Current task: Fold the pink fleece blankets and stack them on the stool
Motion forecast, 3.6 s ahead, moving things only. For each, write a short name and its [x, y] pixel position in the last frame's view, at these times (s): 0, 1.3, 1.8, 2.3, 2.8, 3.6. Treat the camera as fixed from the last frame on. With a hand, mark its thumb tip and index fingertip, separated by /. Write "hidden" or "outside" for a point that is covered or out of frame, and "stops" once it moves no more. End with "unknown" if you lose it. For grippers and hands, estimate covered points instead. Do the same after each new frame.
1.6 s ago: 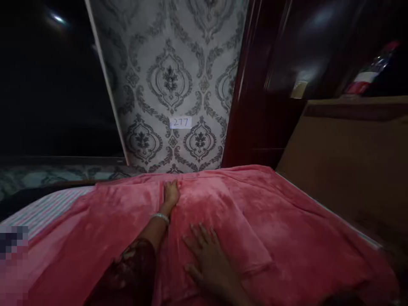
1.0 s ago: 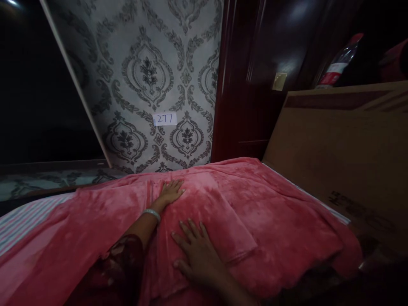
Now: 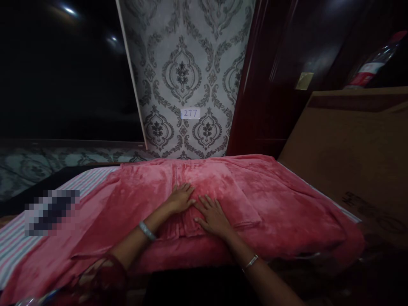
left hand: [194, 201]/[194, 189] [189, 226]/[195, 210] [190, 225]/[195, 210] [190, 227]/[194, 211] [187, 225]/[193, 210] [183, 219]/[191, 212]
right hand: [194, 220]/[193, 203] [238, 203]/[237, 202] [240, 204]/[238, 204] [245, 204]/[243, 203] [248, 204]/[244, 198] [248, 207]/[245, 197]

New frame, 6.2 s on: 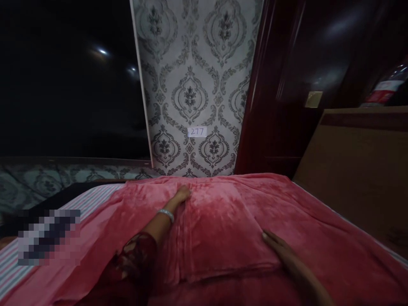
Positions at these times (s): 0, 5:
left hand: [193, 189]/[191, 187] [117, 229]/[114, 219]

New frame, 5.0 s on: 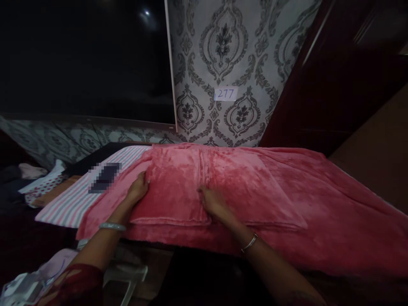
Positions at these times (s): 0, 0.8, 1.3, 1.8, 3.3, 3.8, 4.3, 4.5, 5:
pink fleece blanket: [204, 185] [202, 184] [211, 182] [226, 180] [261, 186] [251, 191] [274, 175] [298, 165] [241, 143]
right hand: [203, 194]/[199, 192] [184, 214]/[190, 195] [187, 225]/[192, 203] [238, 179]/[229, 169] [286, 216]/[289, 201] [280, 211]/[286, 201] [318, 199]/[321, 181] [395, 176]/[404, 145] [321, 145]/[322, 116]

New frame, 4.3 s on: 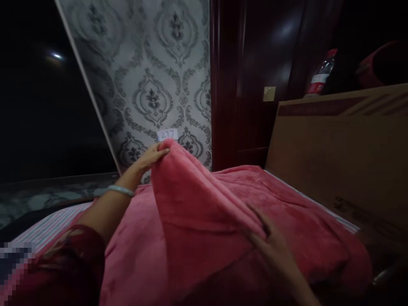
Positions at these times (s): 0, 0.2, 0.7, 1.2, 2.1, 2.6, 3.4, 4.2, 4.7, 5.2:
pink fleece blanket: [201, 217] [182, 218] [146, 201] [163, 248] [167, 244] stops
left hand: [172, 152]/[172, 149] [114, 160]/[118, 153] [77, 197]/[74, 186] [77, 303]/[86, 294] [111, 263]/[106, 263] [105, 262]/[103, 260] [165, 220]/[161, 208] [149, 223]/[145, 211] [146, 225]/[143, 212] [175, 257]/[175, 234]
right hand: [246, 226]/[247, 205] [257, 203]/[259, 174] [222, 181]/[215, 158] [231, 280]/[222, 263] [220, 243]/[224, 223] [224, 245]/[229, 226] [178, 219]/[183, 206] [197, 216]/[201, 204] [201, 217]/[204, 204] [180, 250]/[178, 231]

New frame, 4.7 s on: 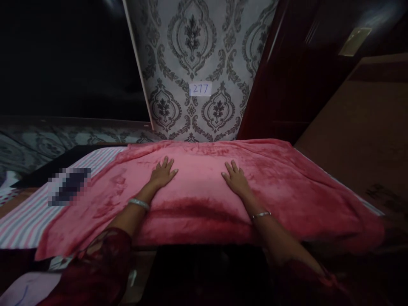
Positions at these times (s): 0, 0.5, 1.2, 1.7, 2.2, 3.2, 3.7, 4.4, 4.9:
pink fleece blanket: [198, 185] [198, 185] [198, 185] [200, 188] [207, 163] [196, 199] [195, 200] [199, 201] [199, 201]
left hand: [176, 170]/[171, 160] [202, 196]/[201, 181] [165, 212]/[167, 193] [148, 210]/[159, 194] [137, 155]/[140, 144] [163, 162]/[161, 166] [160, 164]/[158, 167] [192, 168]/[187, 169] [172, 164]/[170, 168]
right hand: [224, 173]/[227, 164] [206, 193]/[203, 180] [240, 211]/[236, 195] [251, 221]/[239, 196] [272, 169]/[264, 157] [229, 163]/[230, 166] [231, 165]/[232, 169] [207, 166]/[208, 169] [219, 164]/[220, 168]

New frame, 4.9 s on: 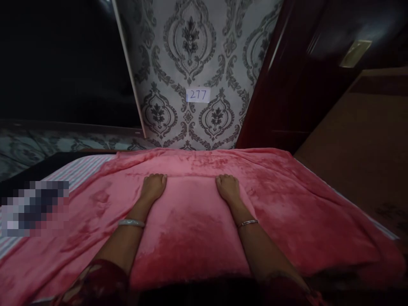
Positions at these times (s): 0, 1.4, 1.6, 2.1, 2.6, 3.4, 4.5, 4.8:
left hand: [166, 177]/[163, 181] [178, 218]/[176, 200] [150, 219]/[150, 201] [178, 251]/[182, 222] [196, 265]/[195, 230] [191, 261]/[198, 236] [177, 267]/[185, 244] [177, 266]/[184, 243]
right hand: [219, 177]/[219, 181] [219, 210]/[217, 195] [236, 210]/[233, 196] [208, 237]/[202, 216] [230, 233]/[225, 214] [195, 206]/[188, 191] [172, 203]/[167, 189] [177, 188]/[175, 178]

